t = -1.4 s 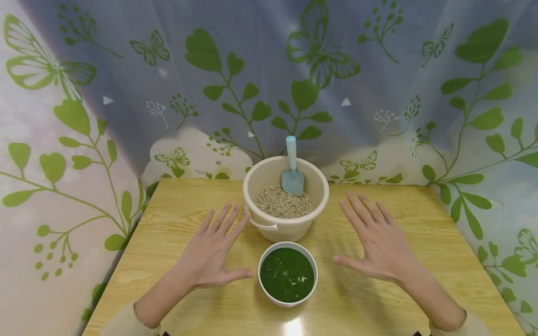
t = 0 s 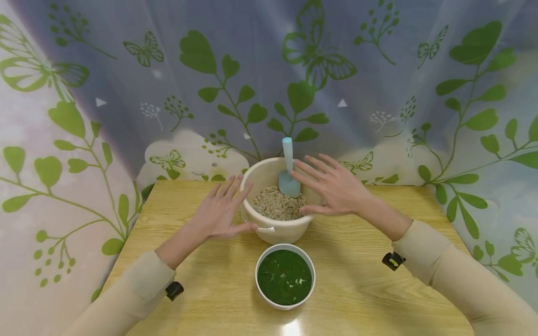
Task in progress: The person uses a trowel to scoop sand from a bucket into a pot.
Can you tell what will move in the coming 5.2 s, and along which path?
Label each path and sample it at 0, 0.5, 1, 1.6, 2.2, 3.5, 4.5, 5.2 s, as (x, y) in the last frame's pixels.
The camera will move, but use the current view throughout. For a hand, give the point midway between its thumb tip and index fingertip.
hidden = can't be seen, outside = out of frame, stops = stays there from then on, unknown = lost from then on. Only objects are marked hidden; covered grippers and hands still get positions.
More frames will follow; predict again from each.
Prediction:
light blue plastic trowel: (289, 175) (289, 175) (288, 181) (289, 181) (291, 180) (293, 180) (287, 188) (284, 194)
right hand: (295, 190) (291, 184) (285, 181) (288, 174) (288, 171) (294, 173) (287, 182) (285, 188)

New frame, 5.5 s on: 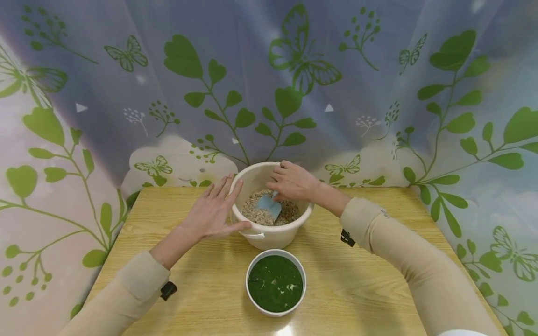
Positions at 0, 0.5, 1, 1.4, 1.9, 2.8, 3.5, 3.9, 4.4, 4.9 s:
light blue plastic trowel: (272, 202) (269, 203) (271, 198) (275, 196) (280, 195) (289, 194) (299, 200) (301, 220) (301, 236) (299, 249)
right hand: (273, 194) (273, 195) (276, 191) (282, 187) (288, 186) (300, 187) (309, 192) (311, 208) (312, 224) (311, 236)

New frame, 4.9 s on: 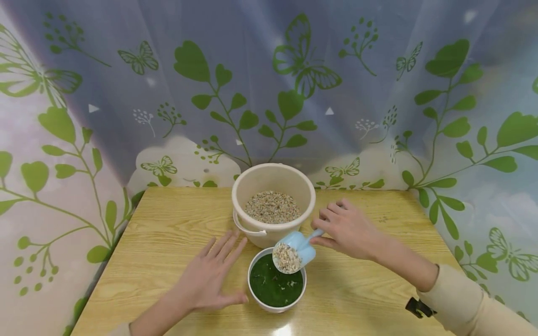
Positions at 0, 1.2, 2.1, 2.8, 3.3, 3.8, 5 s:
light blue plastic trowel: (300, 246) (292, 257) (284, 259) (287, 263) (290, 266) (295, 265) (303, 258)
left hand: (250, 261) (260, 267) unknown
right hand: (312, 234) (305, 244) (294, 246) (293, 247) (297, 250) (305, 250) (314, 243)

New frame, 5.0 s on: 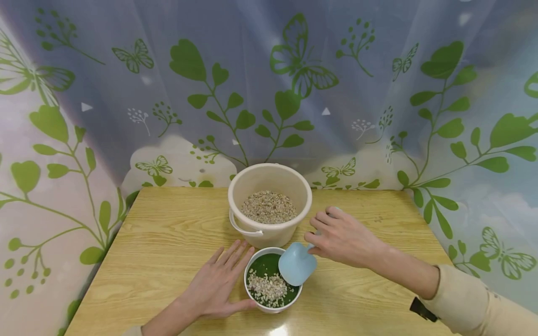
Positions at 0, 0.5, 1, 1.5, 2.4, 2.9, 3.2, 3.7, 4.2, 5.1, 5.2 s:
light blue plastic trowel: (300, 259) (299, 257) (298, 248) (296, 235) (292, 203) (288, 203) (283, 198) (282, 193) (281, 191) (279, 187) (278, 187)
right hand: (311, 243) (311, 241) (313, 233) (312, 220) (307, 193) (299, 191) (294, 188) (291, 183) (288, 181) (283, 179) (282, 178)

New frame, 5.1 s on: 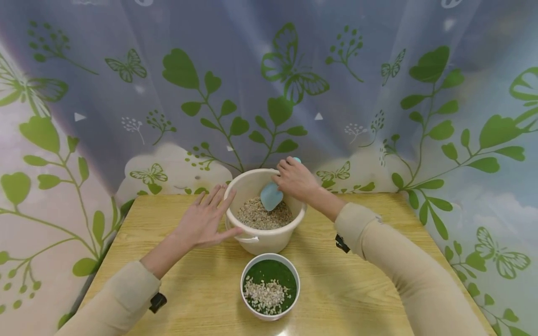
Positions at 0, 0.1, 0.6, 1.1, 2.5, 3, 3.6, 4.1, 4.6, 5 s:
light blue plastic trowel: (275, 191) (274, 191) (269, 197) (268, 198) (257, 207) (256, 206) (263, 203) (271, 200) (276, 201) (279, 202)
right hand: (278, 183) (277, 183) (272, 188) (272, 191) (264, 198) (264, 198) (270, 195) (279, 194) (285, 195) (287, 196)

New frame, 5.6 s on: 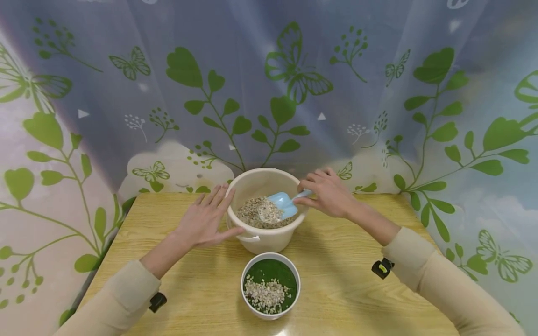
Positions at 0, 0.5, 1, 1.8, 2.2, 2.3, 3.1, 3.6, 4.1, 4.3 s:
light blue plastic trowel: (287, 203) (293, 210) (295, 224) (295, 247) (294, 254) (293, 256) (287, 261) (283, 262) stops
left hand: (240, 207) (238, 213) (234, 227) (241, 257) (246, 266) (246, 267) (253, 273) stops
right hand: (296, 197) (303, 204) (304, 216) (307, 237) (305, 242) (304, 244) (299, 250) (295, 251) (290, 250) (289, 249)

